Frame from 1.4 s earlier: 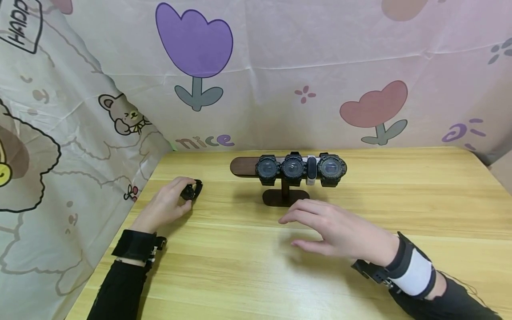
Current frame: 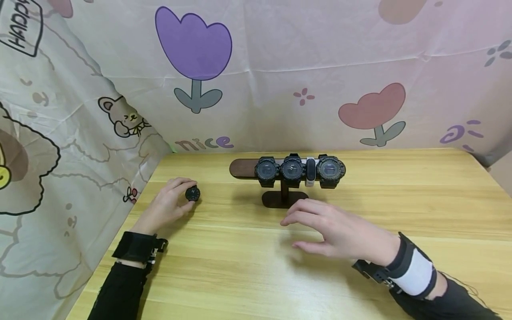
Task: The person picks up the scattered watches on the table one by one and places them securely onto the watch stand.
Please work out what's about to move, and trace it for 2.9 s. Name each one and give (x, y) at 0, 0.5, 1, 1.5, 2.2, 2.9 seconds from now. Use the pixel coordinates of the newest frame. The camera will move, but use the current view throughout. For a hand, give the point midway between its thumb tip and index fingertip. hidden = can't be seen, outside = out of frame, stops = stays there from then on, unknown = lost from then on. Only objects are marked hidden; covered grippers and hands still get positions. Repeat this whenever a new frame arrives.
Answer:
small black wristwatch: (193, 193) (194, 190) (198, 187) (203, 179) (214, 171) (233, 168)
left hand: (195, 193) (195, 191) (199, 187) (204, 180) (216, 172) (237, 168)
right hand: (291, 239) (298, 227) (331, 178) (345, 172) stops

